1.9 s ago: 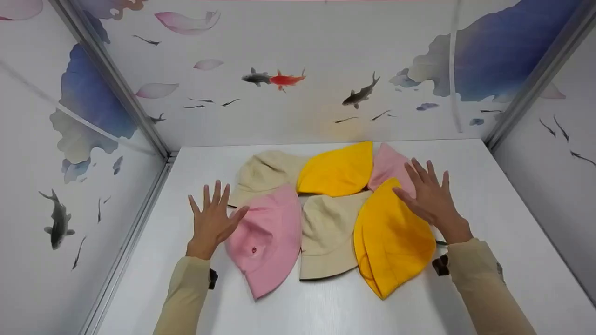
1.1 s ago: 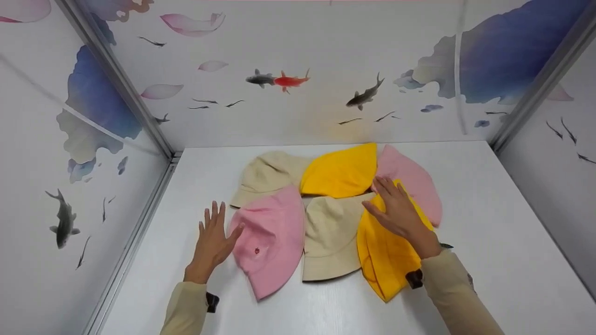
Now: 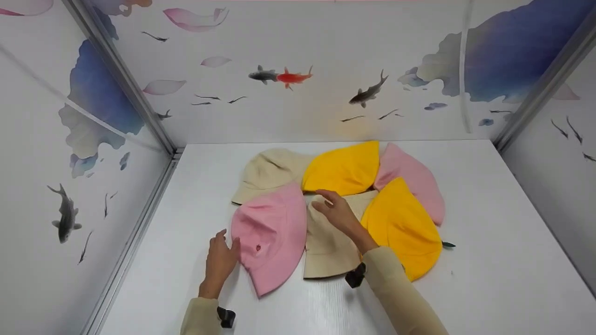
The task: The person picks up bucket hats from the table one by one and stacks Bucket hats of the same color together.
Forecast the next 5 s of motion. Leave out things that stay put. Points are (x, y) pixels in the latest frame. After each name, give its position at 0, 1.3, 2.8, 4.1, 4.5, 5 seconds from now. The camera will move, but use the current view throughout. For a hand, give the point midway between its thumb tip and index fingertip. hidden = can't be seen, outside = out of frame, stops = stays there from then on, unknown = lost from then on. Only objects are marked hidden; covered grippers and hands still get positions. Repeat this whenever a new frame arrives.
pink bucket hat with a small red emblem: (271, 236) (271, 236) (282, 222) (298, 216) stops
left hand: (236, 235) (248, 248) (246, 235) (261, 222) stops
right hand: (319, 198) (306, 198) (329, 193) (359, 210) (360, 214) (366, 219)

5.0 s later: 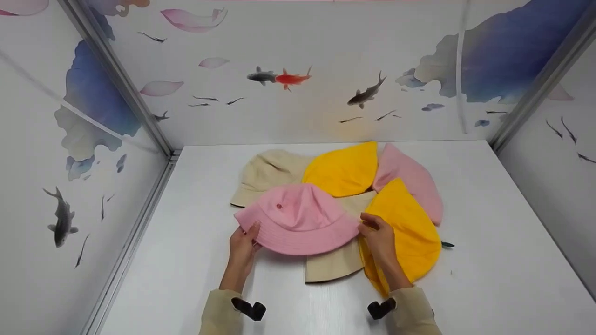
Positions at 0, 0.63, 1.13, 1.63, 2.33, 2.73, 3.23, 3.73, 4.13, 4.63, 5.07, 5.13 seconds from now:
plain pink bucket hat: (410, 178) (410, 178) (410, 178) (410, 174) (411, 176) (410, 175) (418, 172) (432, 171) (423, 161) (393, 162) (364, 175) (360, 176)
left hand: (263, 219) (262, 221) (260, 221) (260, 222) (260, 222) (260, 224) (260, 225) (259, 227) (260, 228) stops
right hand: (365, 219) (402, 198) (422, 189) (435, 191) (441, 198) (438, 192) (444, 177) (454, 163) (451, 154) (415, 162) (388, 177) (385, 179)

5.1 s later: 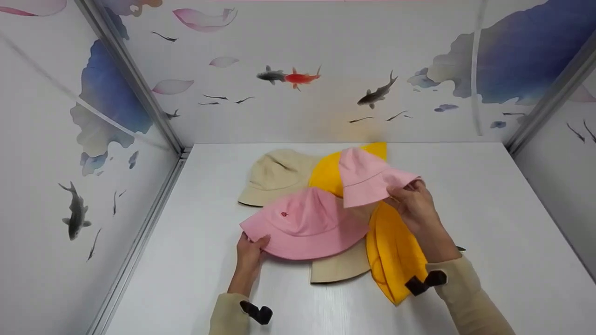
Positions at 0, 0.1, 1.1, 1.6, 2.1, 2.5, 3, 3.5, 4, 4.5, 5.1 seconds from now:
pink bucket hat with a small red emblem: (304, 224) (304, 225) (293, 240) (314, 248) (319, 250) (300, 253) (303, 253) (301, 254) (302, 255) (301, 256) (274, 256)
plain pink bucket hat: (370, 178) (366, 178) (310, 198) (300, 213) (301, 216) (301, 218) (302, 219) (301, 220) (302, 222) (301, 222) (273, 220)
left hand: (267, 230) (267, 231) (270, 228) (263, 227) (267, 224) (265, 226) (264, 227) (265, 227) (271, 232) (280, 237) (247, 237)
right hand: (397, 180) (393, 182) (324, 213) (295, 231) (289, 241) (324, 234) (353, 223) (368, 220) (371, 216) (360, 218) (330, 224)

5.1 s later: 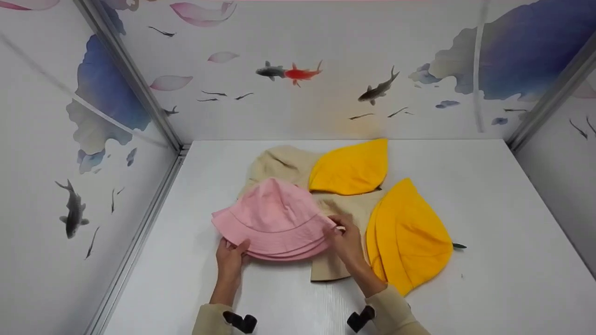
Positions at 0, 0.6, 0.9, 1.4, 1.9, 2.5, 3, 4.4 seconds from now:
pink bucket hat with a small red emblem: (277, 257) (257, 259) (255, 261) (254, 264) (262, 262) stops
plain pink bucket hat: (273, 218) (248, 220) (244, 226) stops
left hand: (247, 234) (220, 238) (215, 242) (214, 246) (213, 243) (242, 231) (276, 224) (379, 214)
right hand: (330, 221) (304, 226) (299, 232) (300, 237) (303, 237) (339, 228) (370, 233) (456, 262)

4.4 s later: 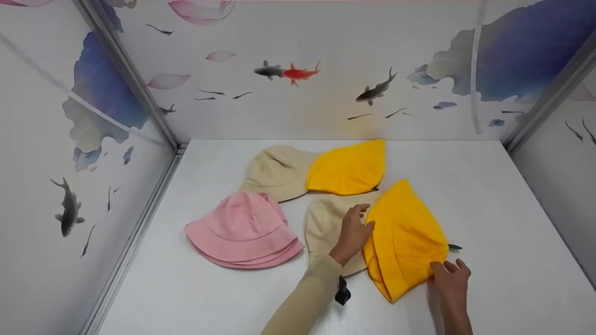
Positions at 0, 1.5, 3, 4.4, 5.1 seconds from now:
yellow bucket hat with a green sprout: (406, 238) (401, 235) (344, 229) (309, 235) (302, 237)
left hand: (376, 214) (376, 224) (304, 209) (267, 237) (263, 240)
right hand: (452, 263) (437, 252) (391, 249) (366, 234) (354, 218)

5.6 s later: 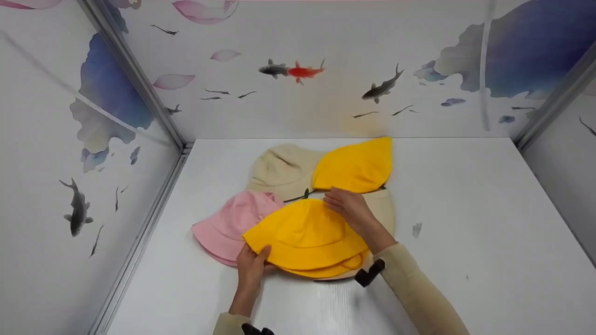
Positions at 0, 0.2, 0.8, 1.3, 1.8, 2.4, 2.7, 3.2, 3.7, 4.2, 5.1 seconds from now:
yellow bucket hat with a green sprout: (306, 237) (304, 239) (302, 238) (301, 238) (303, 238) (305, 238) (306, 238) (308, 238) (308, 240) (309, 254) (310, 266)
yellow bucket hat with a green sprout: (355, 167) (355, 167) (355, 167) (356, 166) (361, 163) (369, 156) (362, 156) (353, 169) (335, 177) (306, 195) (302, 223)
left hand: (269, 240) (268, 240) (269, 240) (269, 240) (269, 241) (269, 239) (270, 240) (264, 235) (260, 233) (259, 231) (270, 232)
right hand: (336, 189) (333, 184) (334, 183) (331, 186) (342, 180) (356, 161) (362, 156) (367, 162) (357, 170) (333, 192) (349, 218)

